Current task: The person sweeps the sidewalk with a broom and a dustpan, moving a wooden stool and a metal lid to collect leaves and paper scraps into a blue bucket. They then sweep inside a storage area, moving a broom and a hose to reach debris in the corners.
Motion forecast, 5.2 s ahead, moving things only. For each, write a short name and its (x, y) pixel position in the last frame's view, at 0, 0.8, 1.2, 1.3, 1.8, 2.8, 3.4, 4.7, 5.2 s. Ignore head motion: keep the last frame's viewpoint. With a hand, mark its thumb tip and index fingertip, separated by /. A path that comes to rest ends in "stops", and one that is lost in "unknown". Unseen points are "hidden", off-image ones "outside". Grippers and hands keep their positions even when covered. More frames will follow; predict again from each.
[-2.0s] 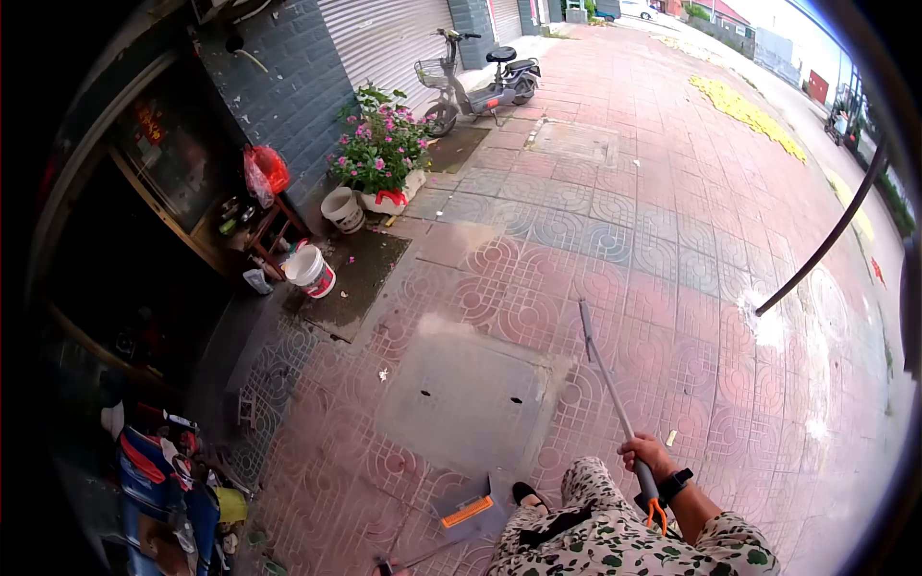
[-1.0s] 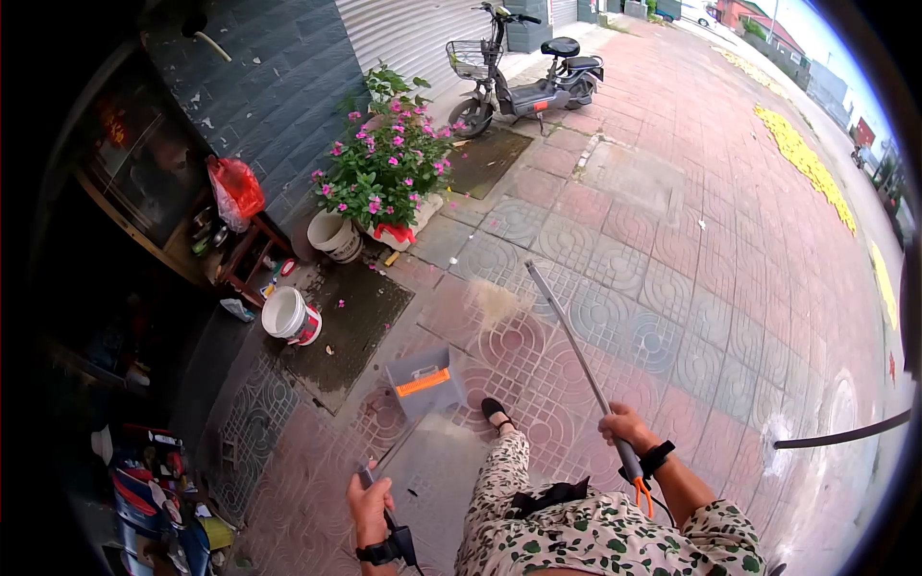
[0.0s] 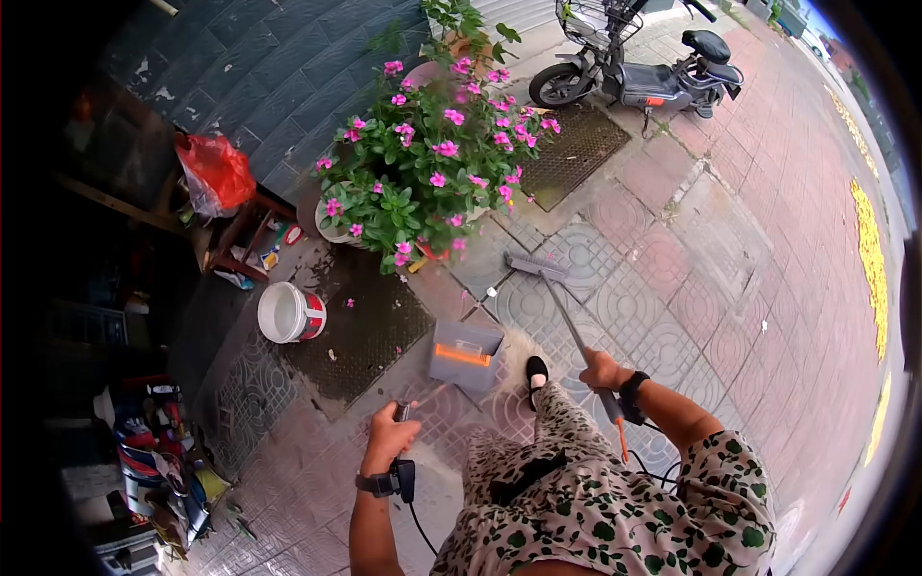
grey broom with orange loop: (575, 334) (572, 229) (596, 260) (593, 256) (544, 328) (569, 304) (554, 317) (453, 379) (445, 392)
grey long-handled dustpan with orange comb: (464, 359) (462, 326) (470, 312) (469, 312) (452, 339) (424, 404) (413, 403) (402, 457) (394, 462)
left hand: (417, 422)/(415, 403) (415, 428)/(410, 411) (414, 431)/(409, 413) (413, 430)/(409, 412) (414, 432)/(409, 414) (383, 480)/(380, 474) (389, 485)/(384, 472) (407, 529)/(402, 523) (411, 533)/(406, 526)
right hand: (584, 372)/(586, 363) (577, 260)/(579, 254) (635, 275)/(617, 265) (637, 272)/(615, 261) (585, 340)/(564, 329) (589, 331)/(589, 325) (573, 350)/(573, 337) (488, 391)/(469, 377) (489, 405)/(472, 393)

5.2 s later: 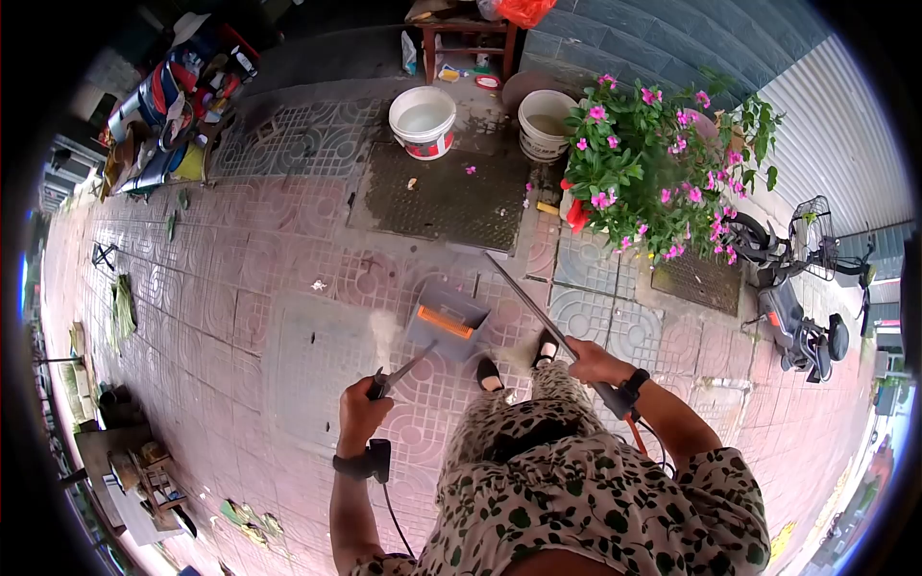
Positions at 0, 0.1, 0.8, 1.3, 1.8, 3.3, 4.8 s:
grey broom with orange loop: (547, 323) (533, 322) (556, 335) (576, 361) (564, 410) (344, 304) (248, 307)
grey long-handled dustpan with orange comb: (445, 325) (441, 326) (435, 341) (451, 347) (436, 434) (272, 343) (221, 410)
left hand: (385, 398)/(384, 387) (384, 398)/(383, 387) (389, 429)/(385, 413) (390, 451)/(388, 436) (390, 502)/(388, 488) (249, 422)/(244, 416) (238, 478)/(234, 473)
right hand: (573, 368)/(561, 345) (558, 367)/(546, 344) (575, 373)/(569, 359) (611, 393)/(594, 364) (570, 443)/(567, 423) (378, 316)/(369, 302) (271, 319)/(268, 312)

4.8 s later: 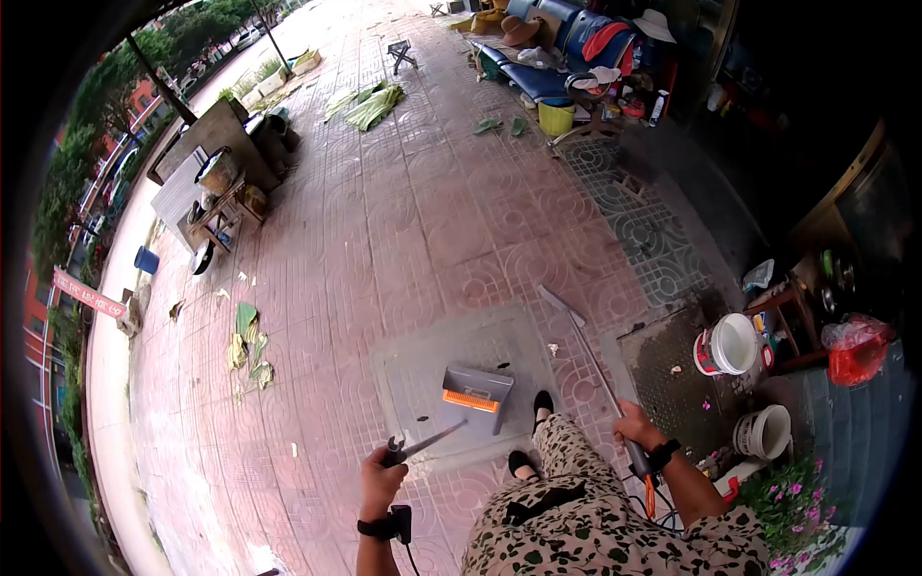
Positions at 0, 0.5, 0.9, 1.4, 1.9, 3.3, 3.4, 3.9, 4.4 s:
grey broom with orange loop: (601, 379) (549, 298) (513, 299) (562, 275) (550, 288) (452, 330) (450, 336) (412, 283) (367, 322)
grey long-handled dustpan with orange comb: (471, 402) (421, 318) (420, 307) (410, 313) (410, 308) (377, 337) (373, 344) (335, 363) (314, 360)
left hand: (405, 463)/(402, 450) (369, 384)/(368, 374) (344, 374)/(344, 363) (346, 388)/(345, 377) (350, 380)/(351, 370) (342, 398)/(342, 389) (342, 408)/(342, 399) (311, 444)/(310, 435) (284, 433)/(283, 428)
right hand: (614, 421)/(611, 407) (548, 318)/(554, 314) (542, 320)/(534, 309) (568, 299)/(567, 295) (555, 310)/(554, 301) (483, 331)/(475, 332) (481, 336)/(469, 339) (431, 301)/(430, 297) (389, 310)/(384, 318)

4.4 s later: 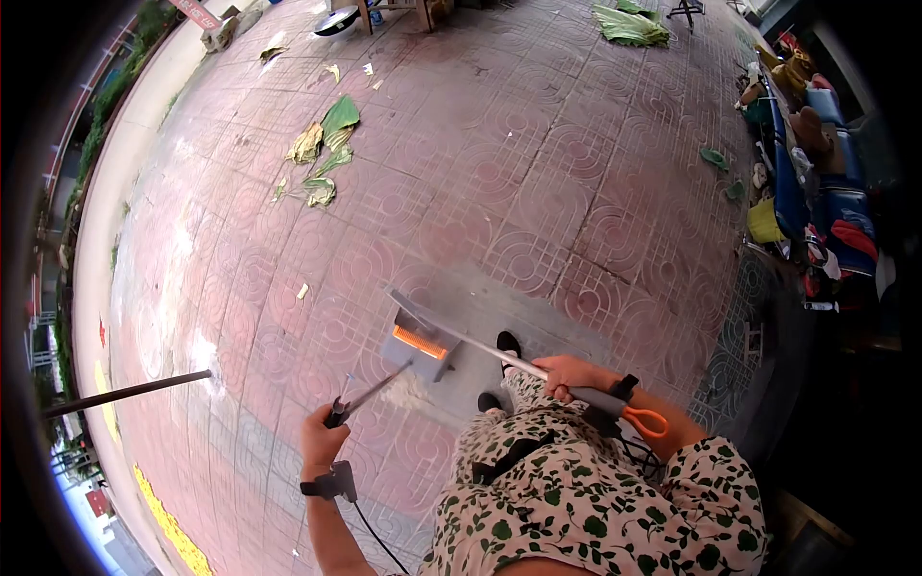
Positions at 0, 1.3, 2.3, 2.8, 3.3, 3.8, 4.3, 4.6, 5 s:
grey broom with orange loop: (511, 360) (292, 276) (212, 289) (198, 222) (192, 147) (234, 105) (213, 100) (231, 86) (289, 45)
grey long-handled dustpan with orange comb: (419, 346) (244, 317) (182, 317) (169, 304) (166, 228) (173, 168) (183, 148) (185, 145) (195, 131)
large green leaf: (340, 118) (340, 118) (340, 118) (340, 118) (340, 118) (305, 110) (292, 77) (277, 74) (277, 74)
crumpled yellow leaf: (305, 143) (305, 143) (305, 143) (305, 143) (305, 143) (305, 143) (296, 92) (278, 69) (278, 69)
curled green leaf: (318, 192) (318, 192) (318, 192) (318, 192) (181, 144) (252, 127) stops
left hand: (342, 423)/(340, 407) (204, 398)/(203, 395) (156, 373)/(157, 370) (143, 356)/(145, 353) (129, 280)/(131, 280) (133, 217)/(135, 215) (145, 190)/(146, 189) (147, 185)/(147, 185) (153, 167)/(154, 167)
right hand: (548, 386)/(530, 365) (319, 301)/(323, 281) (213, 288)/(225, 285) (199, 232)/(199, 232) (194, 144)/(197, 144) (222, 120)/(236, 117) (214, 102)/(214, 103) (221, 94)/(240, 90) (285, 50)/(284, 50)

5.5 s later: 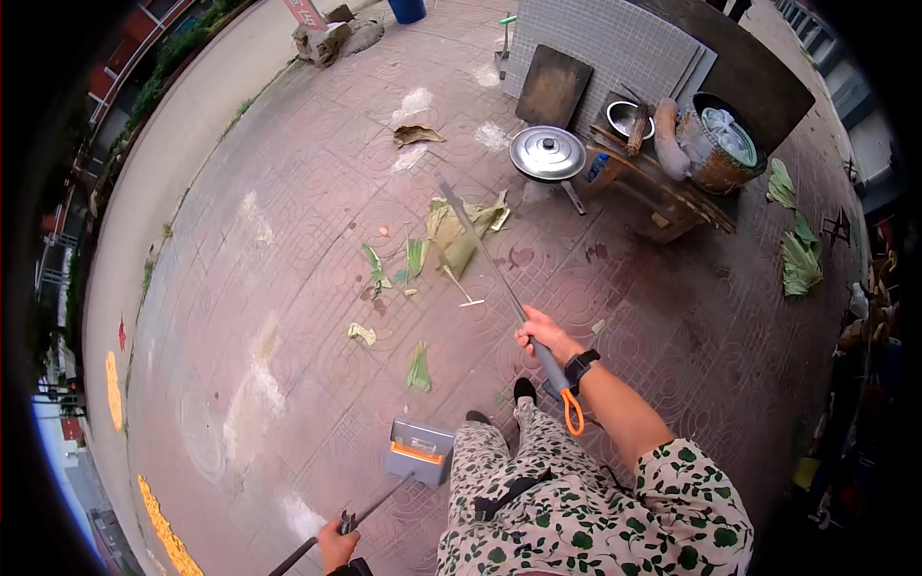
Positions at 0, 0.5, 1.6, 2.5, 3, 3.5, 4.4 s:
grey broom with orange loop: (511, 298) (433, 397) (355, 286) (398, 367) (450, 253) (499, 157) (390, 58)
grey long-handled dustpan with orange comb: (418, 454) (382, 445) (360, 385) (410, 417) (393, 359) (377, 299) (308, 93)
large green leaf: (461, 248) (500, 161) stops
crumpled yellow leaf: (447, 220) (473, 135) stops
narrow green leaf: (419, 369) (418, 368) (433, 133) stops
thin yellow leaf strip: (497, 213) (497, 102) stops
left hand: (355, 530)/(350, 523) (343, 522)/(338, 516) (382, 502)/(377, 500) (498, 522)/(488, 521) unknown
right hand: (523, 331)/(520, 315) (451, 386)/(448, 389) (361, 272)/(364, 272) (404, 339)/(405, 350) unknown

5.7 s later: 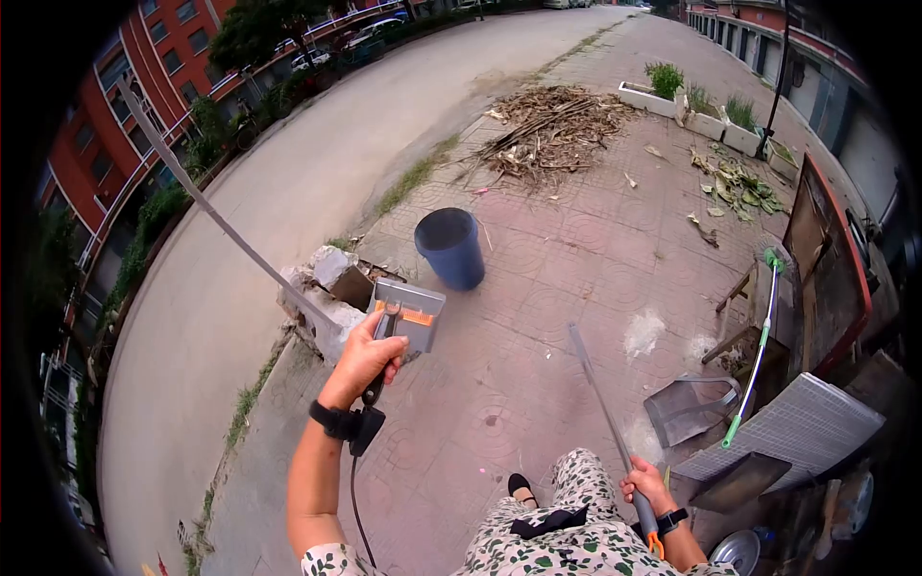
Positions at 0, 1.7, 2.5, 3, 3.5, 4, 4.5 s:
grey broom with orange loop: (614, 429) (546, 362) (599, 536) outside outside outside outside
grey long-handled dustpan with orange comb: (405, 317) (421, 181) (521, 390) (580, 515) (503, 536) (476, 479) (481, 486)
crumpled yellow leaf: (652, 552) (652, 552) (652, 552) (652, 552) (597, 471) (521, 435) (521, 435)
narrow green leaf: (605, 558) (605, 558) (605, 558) (605, 558) (605, 558) (605, 558) (564, 460)
dried brown leaf: (576, 529) (576, 529) (576, 529) (576, 529) (562, 514) (545, 540) (542, 463)
left hand: (405, 337)/(404, 317) (355, 199)/(358, 190) unknown
right hand: (626, 475)/(630, 449) (529, 394)/(551, 389) unknown

